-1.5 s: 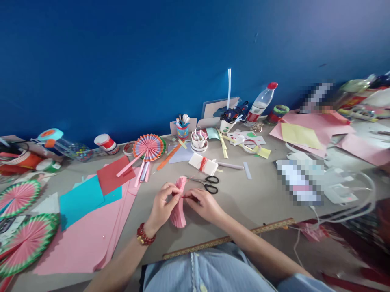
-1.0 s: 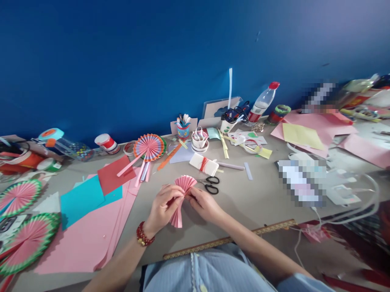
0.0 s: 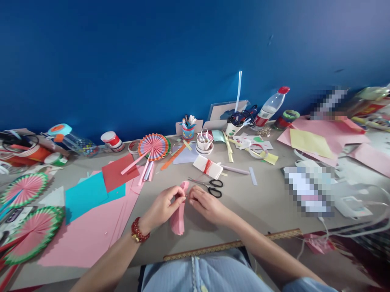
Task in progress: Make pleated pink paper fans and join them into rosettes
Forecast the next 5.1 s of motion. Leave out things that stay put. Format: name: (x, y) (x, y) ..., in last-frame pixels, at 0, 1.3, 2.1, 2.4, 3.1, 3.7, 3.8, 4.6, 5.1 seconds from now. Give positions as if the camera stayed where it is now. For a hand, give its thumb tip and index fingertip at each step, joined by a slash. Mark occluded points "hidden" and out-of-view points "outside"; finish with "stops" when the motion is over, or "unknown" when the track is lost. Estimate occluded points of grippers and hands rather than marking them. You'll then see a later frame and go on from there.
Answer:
right hand: (191, 199)/(194, 205) (190, 195)/(192, 199) (187, 198)/(187, 200) stops

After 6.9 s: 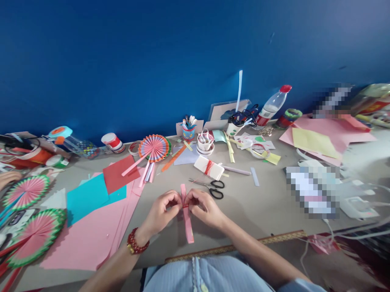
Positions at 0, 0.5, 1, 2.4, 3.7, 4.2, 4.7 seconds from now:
pleated pink paper fan: (186, 209) (185, 211) (185, 209) (186, 209) (179, 197) (185, 203) (179, 205)
black-handled scissors: (211, 187) (211, 187) (211, 187) (211, 187) (226, 202) (212, 200) (201, 196)
left hand: (178, 205)/(180, 209) (177, 208)/(179, 211) (174, 210)/(173, 213) (182, 203)/(183, 197) (182, 185)/(183, 189) (181, 183)/(181, 187) (178, 185)/(177, 191)
right hand: (194, 209)/(188, 207) (193, 206)/(189, 207) (196, 203)/(192, 204) (189, 196)/(181, 195) (230, 208)/(232, 203) (215, 204)/(219, 195) (205, 195)/(205, 188)

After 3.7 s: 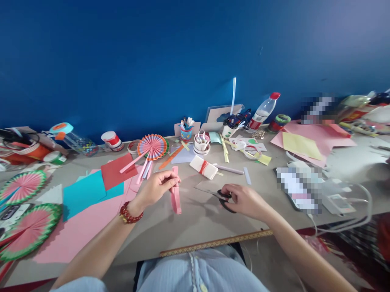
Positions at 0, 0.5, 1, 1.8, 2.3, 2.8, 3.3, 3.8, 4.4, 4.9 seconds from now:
pleated pink paper fan: (175, 191) (178, 199) (173, 201) (168, 199) (170, 201) (174, 200) (169, 197) (166, 191) (158, 195) (158, 188)
black-handled scissors: (219, 195) (206, 192) (197, 188) (191, 187) (190, 188) (191, 187) (190, 187) (189, 187) (190, 187) (208, 202)
white card wound with red thread: (204, 167) (204, 167) (204, 167) (204, 167) (204, 167) (204, 167) (204, 167) (204, 167) (204, 167) (195, 173)
left hand: (179, 179)/(179, 184) (178, 177)/(178, 181) (175, 178)/(174, 184) (176, 176)/(175, 183) (176, 178)/(174, 184) (177, 178)/(177, 184) (178, 176)/(177, 183) (177, 175)/(177, 181) (169, 165)/(170, 169) (189, 165)/(190, 166)
right hand: (224, 203)/(225, 198) (209, 198)/(213, 190) (201, 190)/(200, 184) (191, 191)/(196, 185) (188, 194)/(195, 184) (188, 193)/(196, 183) (188, 194)/(194, 183) (187, 192)/(192, 181) (190, 194)/(195, 181) (214, 209)/(212, 199)

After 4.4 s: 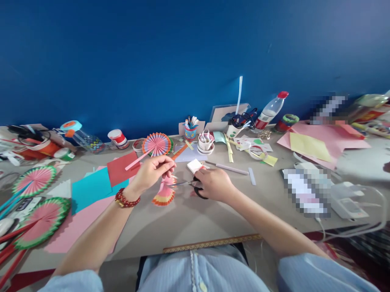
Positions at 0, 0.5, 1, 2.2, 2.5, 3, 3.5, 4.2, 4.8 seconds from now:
black-handled scissors: (194, 185) (213, 201) stops
white card wound with red thread: (196, 167) (199, 171) (197, 171) (207, 170) (210, 165) stops
small pale yellow paper strip: hidden (222, 172) hidden hidden (233, 154) hidden hidden hidden hidden
white tape backing strip: hidden hidden hidden hidden hidden (240, 143) (204, 174) (204, 176) (200, 180)
left hand: (174, 163)/(174, 167) (193, 163)/(194, 165) (189, 160)/(191, 163) (201, 182)/(204, 177) (199, 166)/(200, 167) (192, 163)/(195, 162) (200, 175)/(203, 173) (192, 174)/(198, 171) (200, 177)/(206, 177)
right hand: (193, 193)/(199, 180) (217, 208)/(215, 198) (203, 179)/(208, 170) (217, 174)/(212, 174) (235, 155)/(229, 153) (242, 146)/(239, 146) (206, 177)/(203, 176) (208, 183)/(207, 187) (203, 180)/(203, 182)

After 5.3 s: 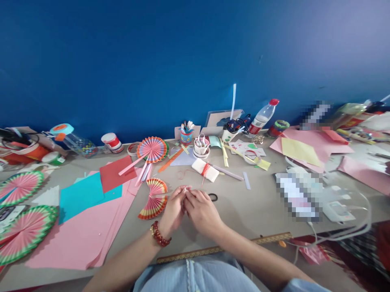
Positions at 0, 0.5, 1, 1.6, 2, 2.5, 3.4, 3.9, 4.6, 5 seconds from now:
black-handled scissors: (212, 197) (212, 197) (212, 197) (212, 197) (212, 197) (212, 197) (212, 197) (212, 197) (212, 197) (206, 206)
white tape backing strip: (185, 191) (186, 198) (187, 196) (186, 197) (187, 198) (200, 142) (197, 143) hidden hidden hidden
thin pale pink strip: hidden hidden hidden hidden hidden hidden hidden (209, 162) (202, 175) (189, 199)
left hand: (187, 190)/(188, 188) (190, 191)/(191, 185) (189, 186)/(192, 187) (184, 183)/(196, 185) (179, 184)/(190, 179) (174, 183)/(188, 179) (145, 192)/(151, 191) (150, 191)/(155, 190) (185, 191)/(186, 180) (190, 189)/(190, 193)
right hand: (185, 206)/(181, 201) (192, 200)/(185, 196) (193, 193)/(188, 193) (191, 195)/(190, 198) (191, 198)/(186, 198) (204, 142)/(200, 141) (197, 145)/(199, 148) (209, 160)/(210, 162) (205, 176)/(207, 178) (206, 207)/(203, 195)

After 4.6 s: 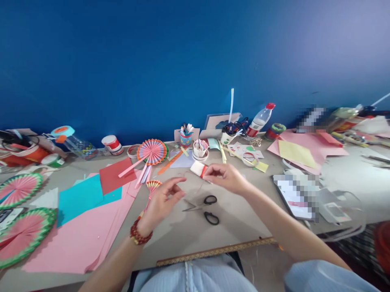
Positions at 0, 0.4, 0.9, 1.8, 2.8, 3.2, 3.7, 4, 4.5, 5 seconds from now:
black-handled scissors: (204, 208) (206, 208) (252, 198) (252, 192) stops
thin pale pink strip: (202, 177) (189, 201) (183, 205) (188, 204) (195, 197) (194, 200) (200, 144) (198, 143) (196, 145) hidden
long lavender paper stick: (228, 175) (228, 175) (228, 175) (228, 169) (216, 168) stops
left hand: (185, 193)/(186, 182) (190, 191)/(189, 194) (186, 190)/(185, 191) (191, 191)/(189, 193) (191, 194)/(197, 193) (189, 195)/(197, 194) (189, 199)/(197, 194) (186, 201)/(192, 197) (186, 206)/(193, 203) (164, 203)/(172, 201)
right hand: (205, 178)/(207, 179) (206, 209)/(203, 197) (253, 202)/(245, 195) (225, 177)/(225, 178) (198, 188)/(199, 190) (197, 192)/(198, 194) (201, 139)/(202, 142) (199, 142)/(198, 143) (201, 150)/(198, 153) (199, 144)/(196, 146)

